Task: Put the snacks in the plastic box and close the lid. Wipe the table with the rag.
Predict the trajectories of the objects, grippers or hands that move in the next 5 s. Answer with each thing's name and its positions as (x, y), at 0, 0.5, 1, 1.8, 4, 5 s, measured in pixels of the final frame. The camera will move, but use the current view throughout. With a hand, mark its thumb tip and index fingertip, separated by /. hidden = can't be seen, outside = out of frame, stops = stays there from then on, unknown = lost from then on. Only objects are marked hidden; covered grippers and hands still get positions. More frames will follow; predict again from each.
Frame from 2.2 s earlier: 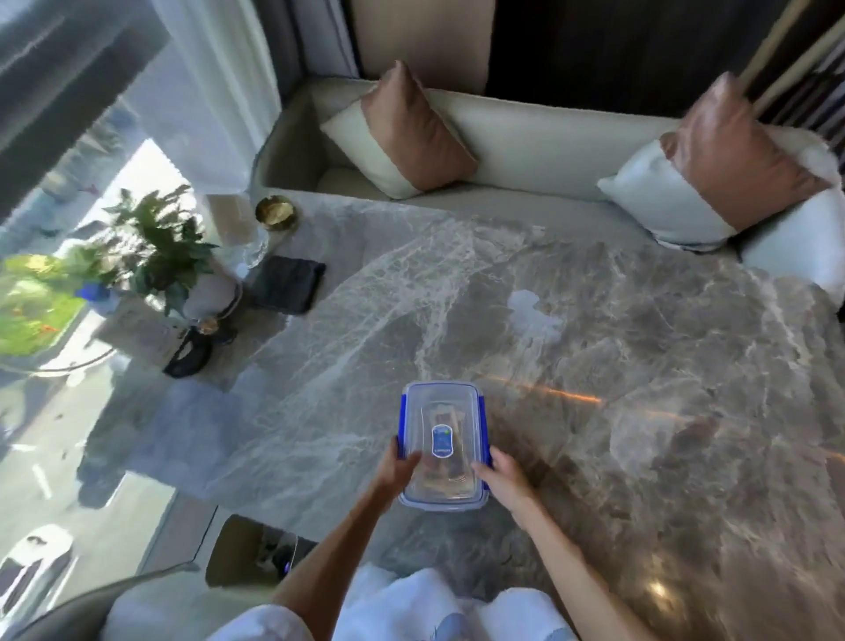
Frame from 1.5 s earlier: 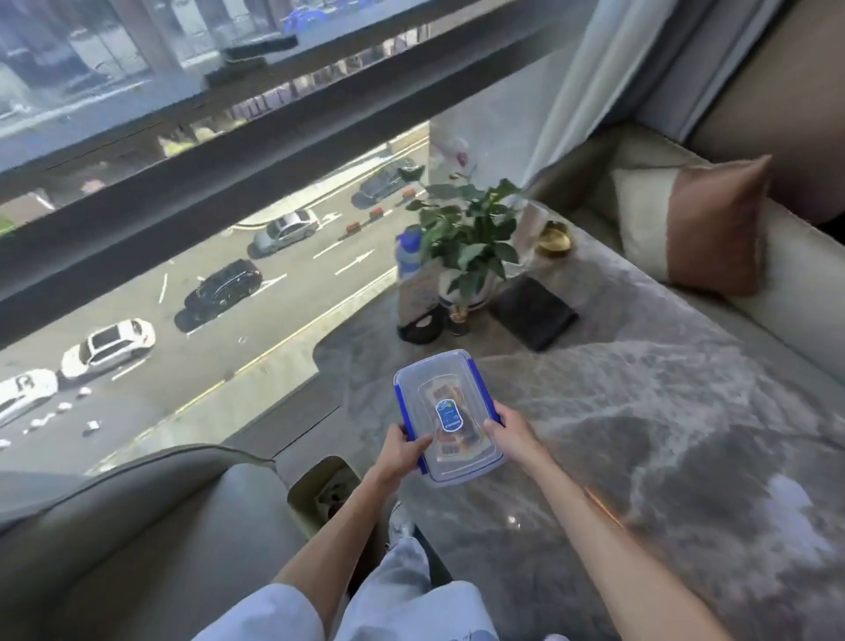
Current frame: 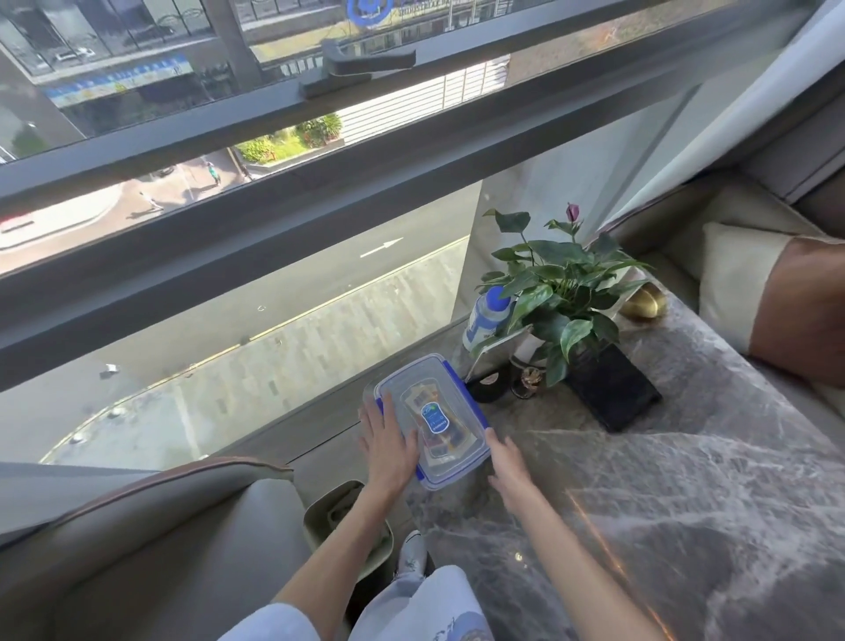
clear plastic box with blue-clipped lid: (433, 420) (431, 420) (412, 415) (412, 415) (412, 415) hidden
dark grey rag: (613, 387) (613, 387) (613, 387) (633, 398) outside outside
left hand: (414, 421)/(384, 390) (424, 416)/(412, 387) (607, 400)/(598, 405) (626, 386)/(621, 384) outside (762, 624)/(774, 582)
right hand: (488, 430)/(505, 435) (490, 432)/(490, 438) (649, 443)/(641, 443) (640, 413)/(638, 407) outside outside

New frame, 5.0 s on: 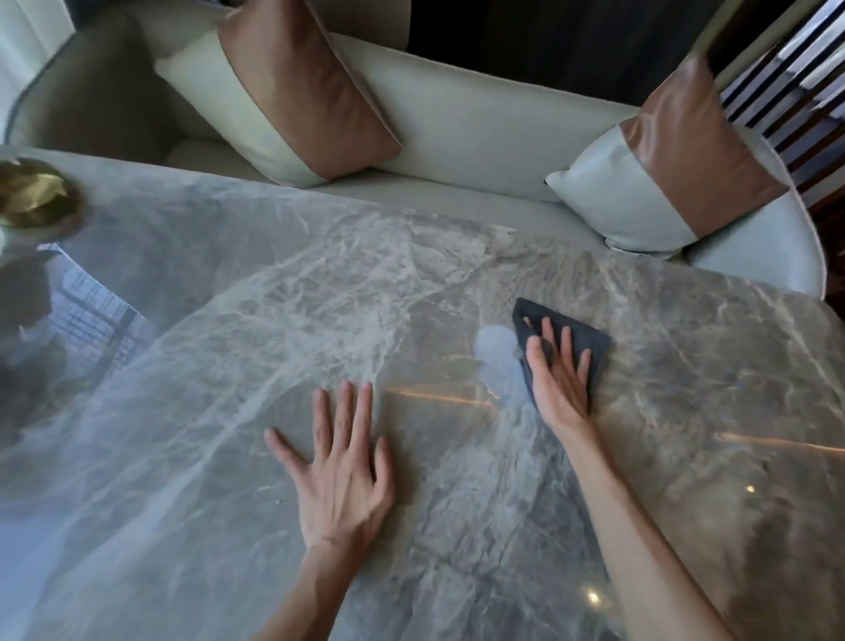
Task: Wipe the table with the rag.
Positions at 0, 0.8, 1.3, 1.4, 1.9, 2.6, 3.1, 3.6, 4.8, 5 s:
dark grey rag: (561, 354) (488, 400) (489, 422) (482, 411) (476, 441) (522, 447) (471, 418) (625, 405) (541, 330) (441, 468)
left hand: (378, 443)/(362, 388) (373, 438)/(356, 384) (369, 442)/(353, 385) (367, 446)/(351, 386) (365, 455)/(341, 387) (368, 454)/(345, 390) (371, 451)/(353, 389) (371, 452)/(352, 389) (371, 449)/(353, 391) (362, 448)/(344, 394)
right hand: (532, 339)/(535, 316) (466, 437)/(451, 391) (441, 412)/(457, 368) (432, 397)/(451, 356) (448, 451)/(442, 407) (490, 462)/(492, 409) (449, 432)/(444, 387) (643, 388)/(632, 386) (513, 333)/(506, 312) (397, 501)/(374, 478)

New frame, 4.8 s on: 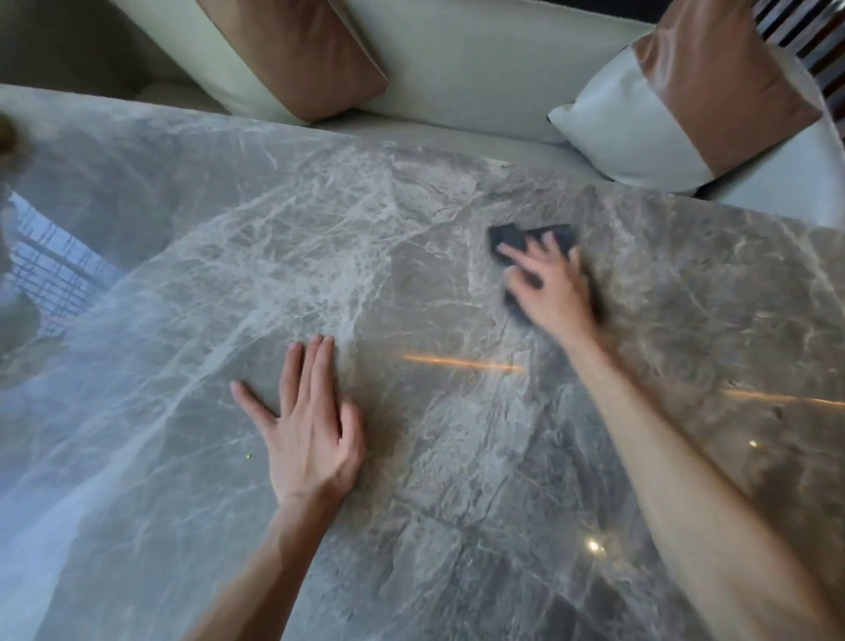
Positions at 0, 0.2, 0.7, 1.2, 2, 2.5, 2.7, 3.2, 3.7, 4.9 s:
dark grey rag: (535, 267) (418, 413) (605, 251) (430, 442) outside outside outside outside outside outside
left hand: (346, 398)/(326, 337) (335, 397)/(315, 340) (340, 396)/(320, 335) (338, 394)/(325, 340) outside outside outside outside outside outside
right hand: (505, 274)/(498, 252) (376, 451)/(352, 428) (606, 230)/(595, 229) (392, 486)/(359, 445) outside outside/(481, 619) outside/(366, 590) outside outside outside

